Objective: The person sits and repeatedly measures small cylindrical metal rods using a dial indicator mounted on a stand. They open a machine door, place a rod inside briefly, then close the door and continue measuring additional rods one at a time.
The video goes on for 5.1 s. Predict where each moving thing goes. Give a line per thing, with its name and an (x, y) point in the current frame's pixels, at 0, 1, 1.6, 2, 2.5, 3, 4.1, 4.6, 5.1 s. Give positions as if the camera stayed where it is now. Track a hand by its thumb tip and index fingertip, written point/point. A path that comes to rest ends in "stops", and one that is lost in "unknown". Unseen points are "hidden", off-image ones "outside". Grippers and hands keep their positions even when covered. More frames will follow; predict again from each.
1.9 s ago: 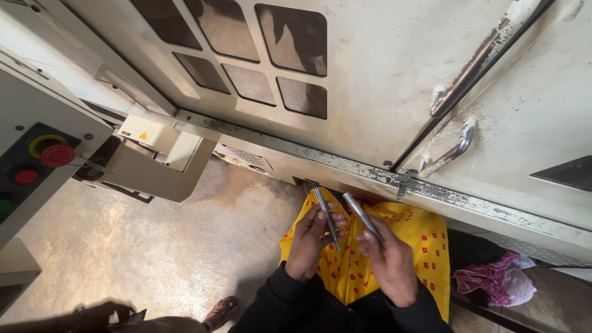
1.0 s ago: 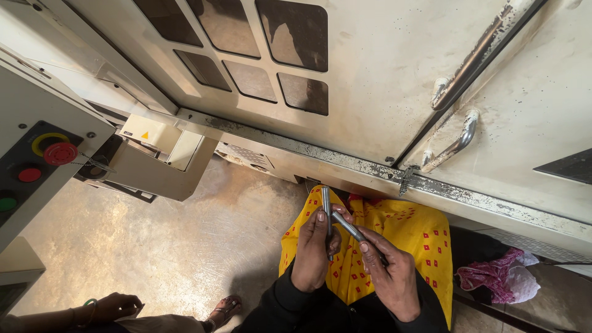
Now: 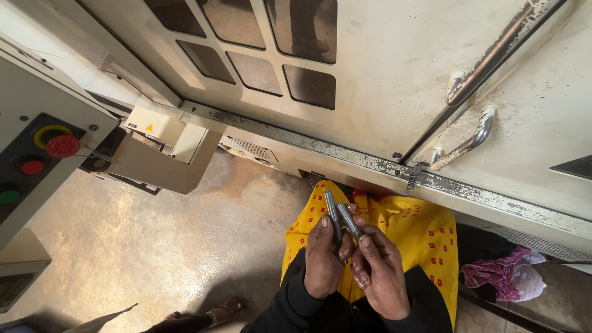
cylindrical steel rod: (334, 219) (341, 226) (340, 245) (334, 254) (337, 243) (338, 230) (334, 228) (339, 235) (341, 237)
cylindrical steel rod: (355, 231) (352, 234) (351, 254) (356, 240) (364, 245) (365, 236) (354, 247) (376, 246) (381, 246)
left hand: (324, 217)/(350, 208) (327, 217)/(351, 206) (347, 234)/(365, 238) (343, 233)/(360, 234) (335, 226)/(351, 218) (338, 229)/(349, 221) (330, 230)/(352, 233) (333, 232)/(357, 226) (332, 233)/(352, 227)
right hand: (366, 238)/(352, 225) (354, 249)/(356, 229) (368, 231)/(367, 232) (366, 228)/(356, 232) (360, 238)/(353, 236) (362, 244)/(359, 219) (358, 261)/(358, 239) (377, 245)/(375, 221) (382, 243)/(378, 218)

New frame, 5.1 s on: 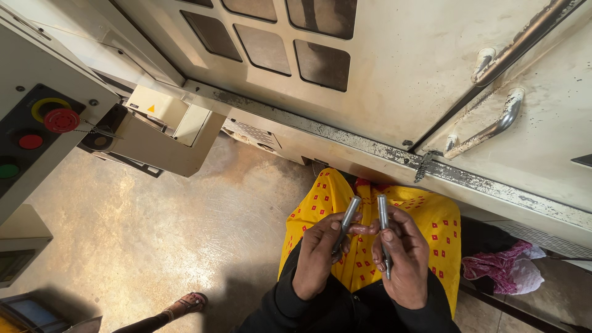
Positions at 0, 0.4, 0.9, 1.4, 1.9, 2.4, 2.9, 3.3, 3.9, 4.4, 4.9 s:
cylindrical steel rod: (345, 225) (356, 225) (356, 231) (337, 219) (332, 220) (331, 218) (341, 222) (337, 226) (341, 238) (339, 231) (340, 229)
cylindrical steel rod: (385, 236) (384, 228) (380, 222) (367, 233) (358, 241) (354, 241) (366, 239) (368, 235) (347, 231) stops
left hand: (335, 221)/(356, 216) (353, 233)/(358, 218) (349, 228)/(358, 226) (332, 216)/(353, 214) (325, 213)/(349, 217) (324, 216)/(349, 220) (331, 218)/(358, 214) (325, 218)/(352, 222) (333, 222)/(348, 219) (344, 227)/(352, 221) (342, 223)/(355, 221)
right hand: (386, 232)/(383, 207) (379, 228)/(381, 205) (372, 229)/(380, 204) (369, 246)/(367, 218) (360, 253)/(358, 229) (356, 248)/(354, 230) (372, 238)/(365, 222) (370, 239)/(369, 225) (382, 227)/(380, 224) (351, 245)/(342, 254) (358, 243)/(349, 257)

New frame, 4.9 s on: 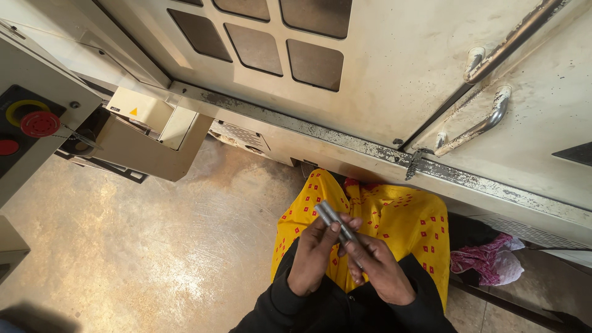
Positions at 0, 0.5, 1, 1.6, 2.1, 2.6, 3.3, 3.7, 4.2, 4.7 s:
cylindrical steel rod: (333, 228) (310, 215) (328, 222) (328, 222) (326, 223) (339, 233) (352, 232) (370, 246) (357, 235) (336, 223)
cylindrical steel rod: (344, 228) (368, 239) (359, 238) (355, 242) (352, 242) (364, 237) (402, 232) (400, 235) (392, 227) (364, 247)
left hand: (335, 222)/(348, 220) (299, 201)/(321, 193) (319, 208)/(345, 207) (320, 217)/(346, 217) (321, 222)/(345, 211) (327, 226)/(356, 210) (355, 234)/(362, 211) (364, 244)/(371, 237) (351, 233)/(368, 237) (327, 219)/(352, 220)
right hand: (351, 242)/(343, 256) (375, 249)/(363, 254) (367, 248)/(360, 230) (362, 253)/(355, 234) (360, 252)/(350, 234) (380, 241)/(358, 229) (388, 237)/(386, 234) (385, 240)/(378, 235) (385, 234)/(377, 216) (368, 260)/(368, 233)

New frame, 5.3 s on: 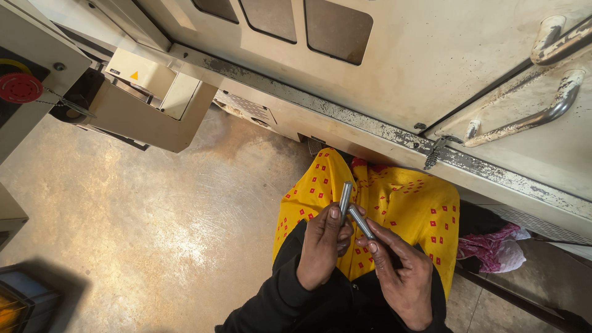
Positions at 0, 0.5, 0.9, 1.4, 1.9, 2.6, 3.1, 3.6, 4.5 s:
cylindrical steel rod: (341, 213) (346, 213) (346, 215) (361, 228) (345, 214) (357, 219) (368, 231) (337, 214) (329, 209)
cylindrical steel rod: (368, 232) (391, 230) (378, 198) (400, 230) (396, 222) outside outside outside outside
left hand: (333, 208)/(360, 214) (345, 216)/(363, 210) (334, 210)/(356, 210) (357, 229)/(366, 220) (339, 217)/(353, 209) (363, 217)/(375, 212) (374, 229)/(386, 225) (342, 211)/(355, 205) (337, 203)/(347, 198)
right hand: (371, 245)/(371, 222) (390, 236)/(390, 211) (377, 214)/(381, 204) (372, 233)/(375, 222) (398, 216)/(379, 206) outside outside outside outside

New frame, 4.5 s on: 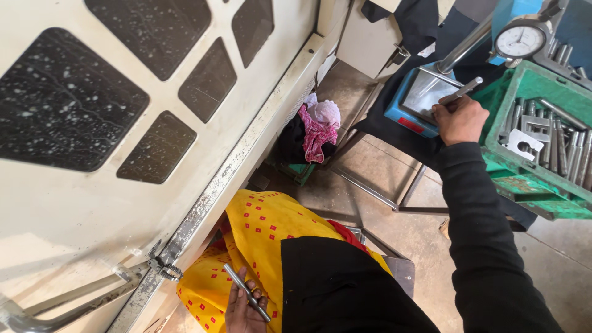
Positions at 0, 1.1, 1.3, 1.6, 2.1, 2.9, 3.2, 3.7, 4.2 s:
cylindrical steel rod: (247, 292) (248, 294) (248, 294) (249, 293) (254, 284) (288, 260) (301, 270) (385, 143) (421, 126)
cylindrical steel rod: (458, 94) (464, 80) (464, 79) (464, 79) (453, 85) (341, 203) (297, 248) (220, 294) (268, 241)
left hand: (241, 285)/(241, 267) (242, 285)/(242, 266) (241, 286)/(242, 268) (243, 285)/(243, 267) (248, 278)/(249, 261) (293, 248)/(296, 243) (289, 250)/(302, 232) (193, 280)/(209, 266) (257, 237)/(255, 221)
right hand: (435, 106)/(441, 102) (438, 91)/(446, 89) (439, 90)/(445, 88) (438, 88)/(447, 86) (437, 88)/(437, 91) (301, 273)/(291, 250) (303, 259)/(298, 260) (382, 136)/(376, 139) (418, 117)/(420, 115)

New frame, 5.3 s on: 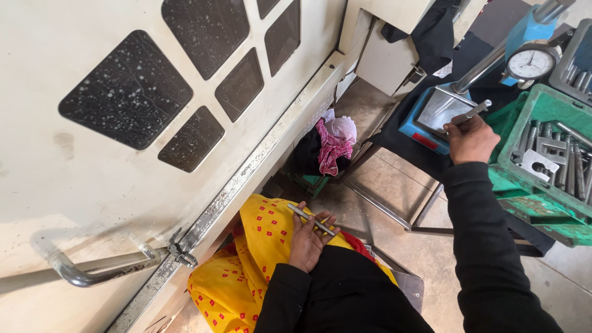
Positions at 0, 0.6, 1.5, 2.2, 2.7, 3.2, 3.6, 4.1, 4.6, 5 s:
cylindrical steel rod: (468, 116) (474, 105) (475, 100) (420, 142) (414, 132) (467, 118) (468, 118) (468, 117) (472, 108) (476, 102)
right hand: (447, 123)/(454, 120) (453, 112)/(459, 109) (454, 108)/(460, 105) (422, 144)/(429, 146) (406, 134)/(413, 130) (463, 117)/(467, 118) (449, 125)/(461, 121) (448, 123)/(458, 120) (452, 115)/(462, 111) (455, 111)/(467, 106)

